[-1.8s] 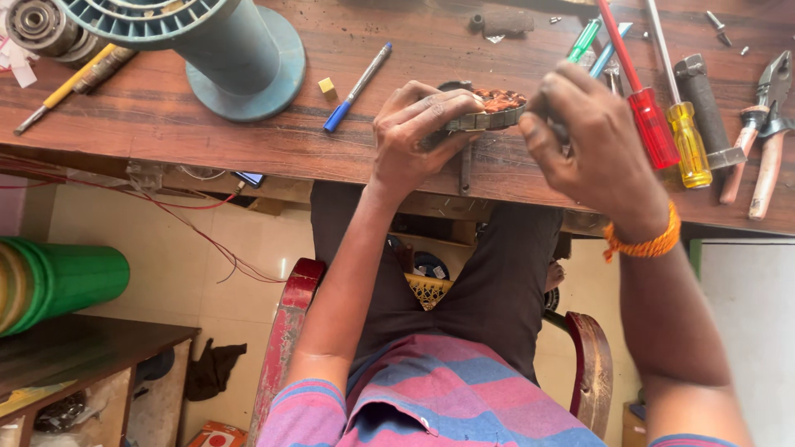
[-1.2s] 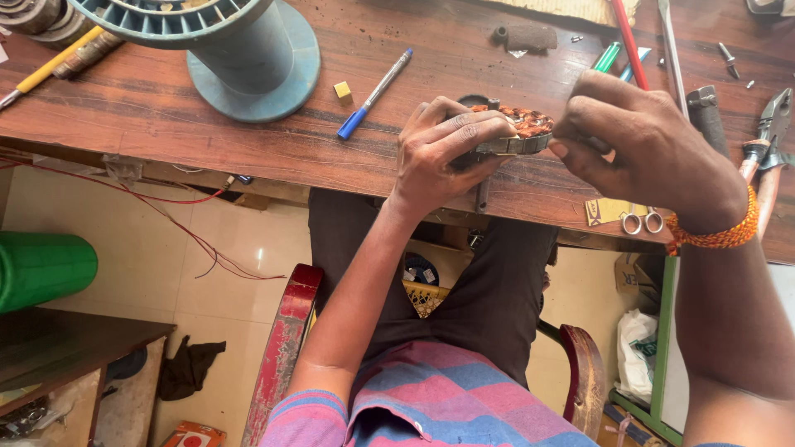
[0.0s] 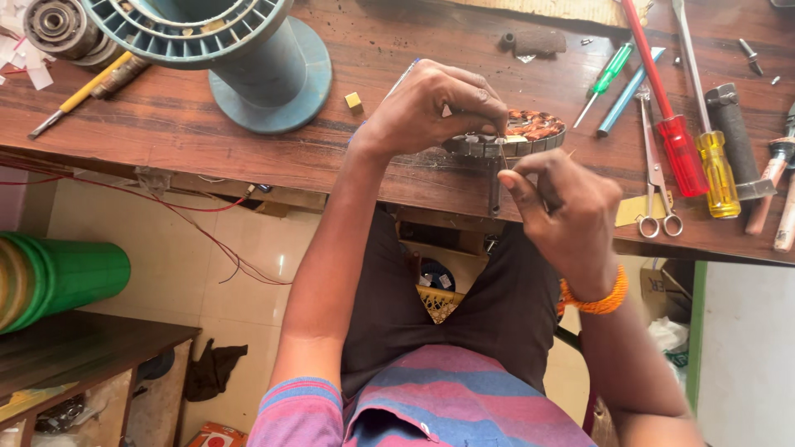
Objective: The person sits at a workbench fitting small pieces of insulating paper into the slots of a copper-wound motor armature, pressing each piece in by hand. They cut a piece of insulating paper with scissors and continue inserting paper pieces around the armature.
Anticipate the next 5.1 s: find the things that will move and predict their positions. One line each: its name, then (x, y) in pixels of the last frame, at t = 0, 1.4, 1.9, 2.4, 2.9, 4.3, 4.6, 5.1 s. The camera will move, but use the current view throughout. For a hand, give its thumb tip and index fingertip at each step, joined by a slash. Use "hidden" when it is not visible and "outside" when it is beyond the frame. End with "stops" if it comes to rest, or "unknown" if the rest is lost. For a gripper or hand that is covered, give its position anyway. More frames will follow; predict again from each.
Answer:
left hand: (491, 133)/(507, 120) (503, 157)/(508, 120) (512, 160)/(515, 123) (515, 147)/(505, 110) (491, 132)/(504, 121) (501, 157)/(505, 125) (504, 158)/(504, 126) (508, 118)/(496, 81)
right hand: (503, 171)/(525, 170) (587, 166)/(589, 161) (556, 77)/(570, 78) (505, 69)/(521, 69) (500, 168)/(520, 162) (570, 156)/(573, 156) (550, 113)/(557, 112) (496, 87)/(517, 82)

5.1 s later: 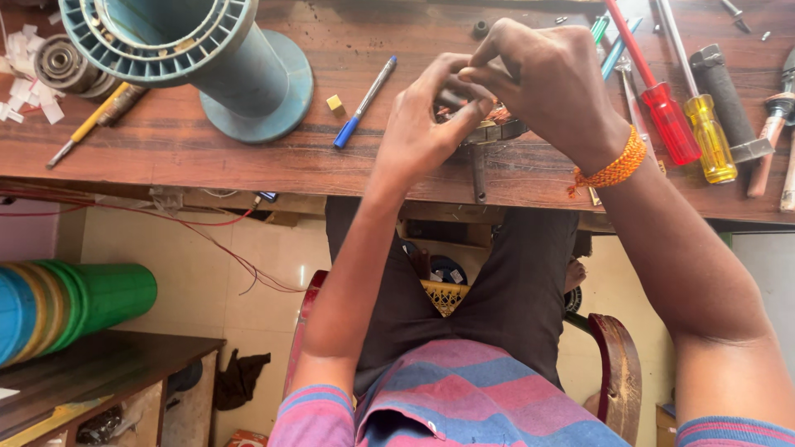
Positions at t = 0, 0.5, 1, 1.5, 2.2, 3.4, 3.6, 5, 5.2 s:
left hand: (483, 102)/(470, 67) (467, 124)/(478, 109) (495, 150)/(483, 109) (491, 140)/(484, 109) (491, 102)/(473, 53) (499, 144)/(499, 110) (498, 141)/(488, 111) (477, 121)/(489, 107) (492, 151)/(491, 108)
right hand: (469, 73)/(489, 65) (470, 162)/(487, 160) (492, 164)/(497, 165) (550, 113)/(560, 116) (473, 66)/(490, 62) (534, 139)/(538, 135) (539, 127)/(548, 124) (494, 158)/(504, 163) (489, 169)/(496, 171)

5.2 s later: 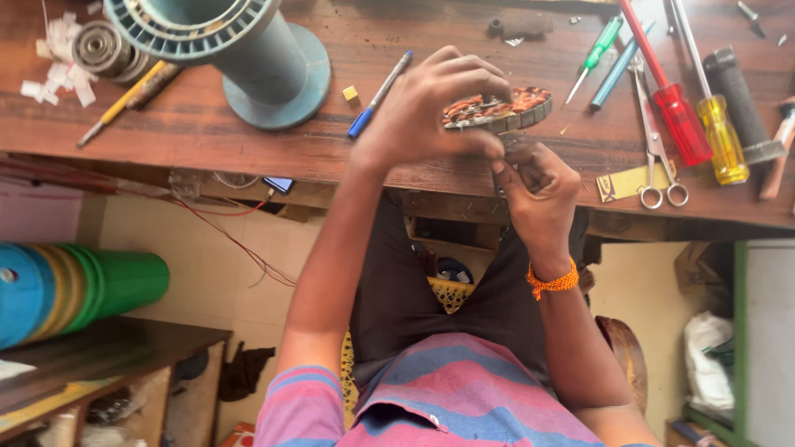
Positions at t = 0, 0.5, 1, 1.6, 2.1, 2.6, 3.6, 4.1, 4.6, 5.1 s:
left hand: (501, 142)/(501, 99) (502, 141)/(499, 107) (513, 137)/(504, 109) (504, 107)/(512, 90) (497, 129)/(502, 93) (503, 133)/(500, 101) (504, 99)/(506, 89) (486, 122)/(494, 93) (499, 137)/(502, 100) (508, 139)/(499, 86)
right hand: (498, 163)/(505, 165) (561, 120)/(567, 126) (521, 79)/(529, 80) (512, 89)/(528, 87) (498, 156)/(506, 157) (554, 123)/(558, 119) (494, 82)/(513, 72) (482, 165)/(492, 163) (544, 130)/(549, 130) (511, 74)/(520, 71)

